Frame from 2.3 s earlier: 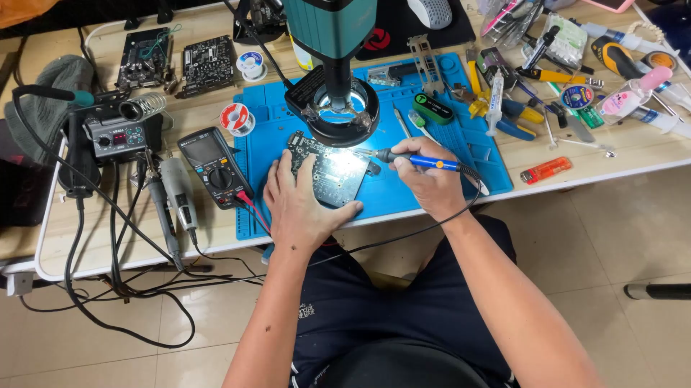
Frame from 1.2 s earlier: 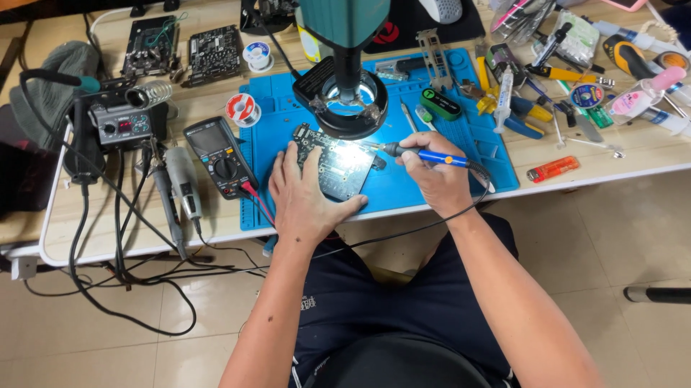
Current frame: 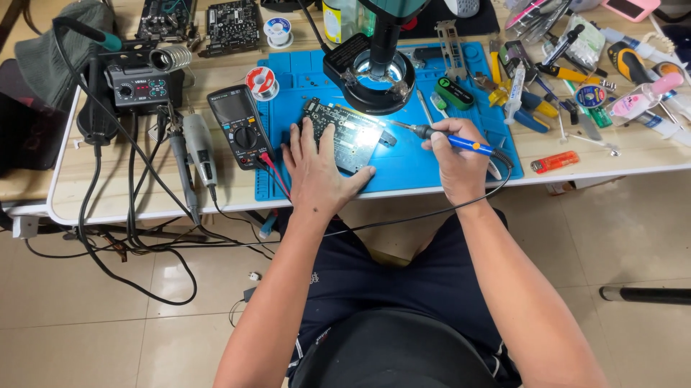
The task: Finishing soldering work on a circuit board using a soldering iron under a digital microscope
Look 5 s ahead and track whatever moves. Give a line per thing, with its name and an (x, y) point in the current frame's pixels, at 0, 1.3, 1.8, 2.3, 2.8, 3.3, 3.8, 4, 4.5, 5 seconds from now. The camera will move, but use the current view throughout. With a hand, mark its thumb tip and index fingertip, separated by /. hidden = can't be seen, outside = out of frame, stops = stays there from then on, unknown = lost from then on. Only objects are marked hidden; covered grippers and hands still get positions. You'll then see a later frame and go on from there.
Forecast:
right hand: (435, 131)/(434, 126) (428, 129)/(425, 124) (429, 130)/(427, 124) (425, 134)/(424, 128) (422, 136)/(421, 129) (421, 135)/(418, 130) (419, 135)/(416, 127) stops

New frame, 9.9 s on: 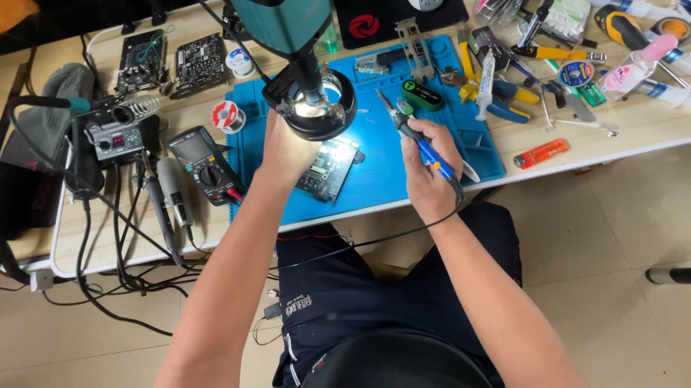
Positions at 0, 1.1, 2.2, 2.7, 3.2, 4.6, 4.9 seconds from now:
blue soldering iron: (423, 147) (417, 148) (411, 153) (409, 153) (408, 152) (402, 156) (402, 155)
metal tweezers: hidden hidden (304, 200) (308, 200) (304, 217) (305, 147) (305, 146)
left hand: (311, 122)/(306, 110) (300, 110)/(305, 100) (277, 174)/(277, 171) (300, 204)/(298, 193) (294, 217)/(294, 213) (318, 150)/(315, 139) (319, 154)/(318, 143)
right hand: (410, 136)/(412, 121) (404, 143)/(407, 129) (395, 145)/(394, 134) (394, 144)/(394, 133) (393, 143)/(394, 132) (382, 149)/(381, 140) (382, 148)/(380, 140)

